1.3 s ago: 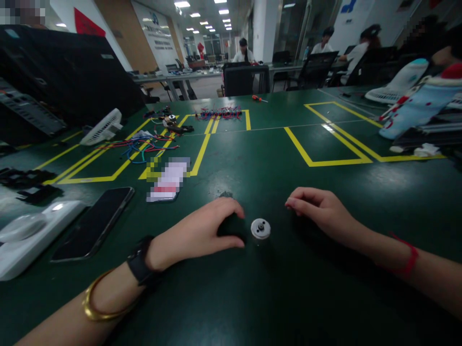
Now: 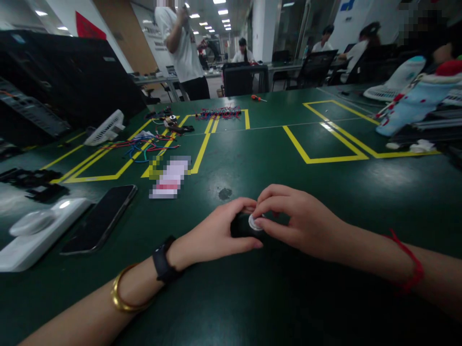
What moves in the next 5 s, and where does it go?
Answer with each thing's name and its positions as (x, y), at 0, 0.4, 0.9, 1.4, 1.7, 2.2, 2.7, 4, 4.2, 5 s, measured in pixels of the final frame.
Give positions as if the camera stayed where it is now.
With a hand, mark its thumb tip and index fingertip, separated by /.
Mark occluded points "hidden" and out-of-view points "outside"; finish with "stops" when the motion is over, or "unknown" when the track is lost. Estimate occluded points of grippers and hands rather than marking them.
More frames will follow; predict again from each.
left hand: (259, 245)/(263, 211) (261, 238)/(262, 219) (261, 239)/(264, 218) (261, 240)/(264, 217) (260, 240)/(265, 218) (260, 239)/(265, 218) (261, 239)/(265, 217) (261, 238)/(262, 221) (261, 239)/(264, 220) (261, 239)/(265, 218)
right hand: (259, 224)/(254, 222) (284, 229)/(278, 227) (287, 233)/(279, 229) (294, 219)/(292, 217) (297, 216)/(303, 216) (296, 209)/(302, 207) (288, 240)/(281, 226) (273, 211)/(275, 218) (294, 197)/(293, 209) (301, 196)/(297, 206)

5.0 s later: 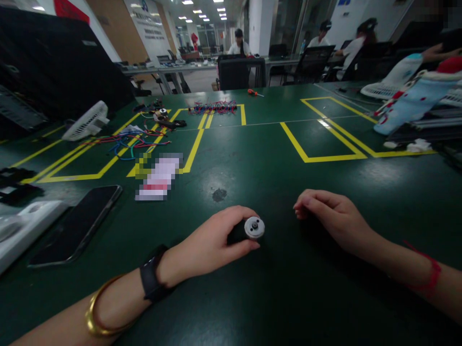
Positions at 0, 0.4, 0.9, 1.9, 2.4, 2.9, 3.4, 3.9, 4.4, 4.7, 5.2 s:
small black gear: (255, 225) (255, 225) (254, 226) (272, 233) (281, 236) (281, 236) (268, 230) (254, 224) stops
left hand: (258, 246)/(263, 223) (259, 246)/(262, 226) (258, 245)/(256, 228) (258, 246)/(261, 226) (258, 246)/(262, 225) (258, 247)/(262, 225) (258, 246)/(262, 226) (257, 245)/(255, 228) (258, 246)/(262, 226) stops
right hand: (302, 199)/(297, 209) (285, 226)/(280, 229) (260, 232)/(252, 226) (288, 238)/(278, 231) (301, 202)/(296, 202) (294, 219)/(286, 220) (287, 241)/(280, 235) (262, 228)/(256, 225) (289, 213)/(289, 218) (291, 210)/(290, 217) (278, 234)/(272, 231)

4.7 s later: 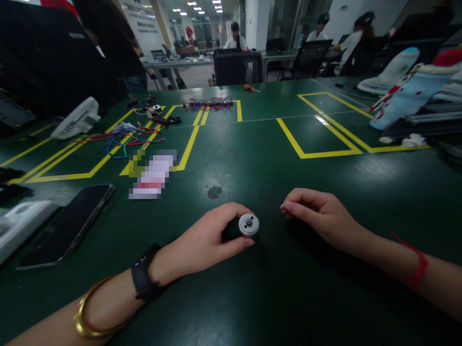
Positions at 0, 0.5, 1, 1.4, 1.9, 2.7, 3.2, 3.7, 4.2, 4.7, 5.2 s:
small black gear: (249, 222) (249, 222) (260, 212) (267, 221) (276, 232) (276, 232) (270, 223) (250, 221) stops
right hand: (285, 206)/(285, 213) (272, 230)/(267, 227) (264, 214)/(260, 212) (279, 235)/(273, 233) (296, 197)/(290, 198) (295, 198)/(287, 198) (276, 228)/(271, 226) (259, 229)/(250, 224) (288, 210)/(282, 206) (291, 201)/(287, 202) (261, 229)/(256, 219)

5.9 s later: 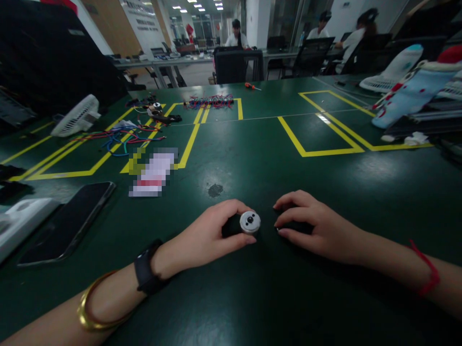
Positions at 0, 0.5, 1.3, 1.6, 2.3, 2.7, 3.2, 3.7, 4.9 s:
small black gear: (277, 229) (278, 229) (278, 229) (278, 229) (251, 220) stops
right hand: (286, 234)/(278, 231) (296, 201)/(289, 202) (295, 201)/(290, 204) (285, 234)/(276, 226) (261, 226)/(253, 222) (291, 199)/(288, 204) (291, 203)/(289, 208) (291, 202)/(289, 208) (259, 224)/(251, 221)

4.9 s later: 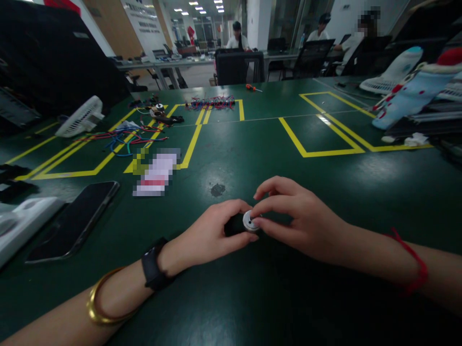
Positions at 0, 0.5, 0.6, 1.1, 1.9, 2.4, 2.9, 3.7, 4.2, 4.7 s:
small black gear: (253, 218) (265, 223) (268, 223) (280, 228) (280, 228) (280, 228) (252, 214) (254, 219) stops
right hand: (262, 222)/(254, 219) (285, 228)/(278, 227) (286, 230)/(279, 229) (295, 205)/(289, 205) (294, 206)/(289, 208) (289, 228)/(280, 214) (260, 221)/(254, 217) (296, 196)/(292, 199) (298, 194)/(293, 196) (273, 228)/(263, 223)

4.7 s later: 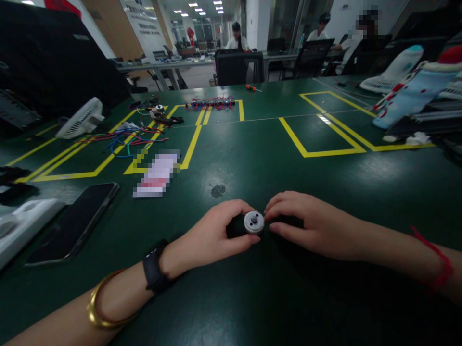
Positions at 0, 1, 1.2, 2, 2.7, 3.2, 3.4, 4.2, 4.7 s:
right hand: (274, 229)/(263, 224) (288, 226)/(277, 219) (304, 190)/(296, 193) (295, 222)/(286, 216) (261, 219)/(256, 217) (263, 227)/(248, 222) (271, 212)/(267, 216) (294, 201)/(285, 201) (259, 223)/(253, 216)

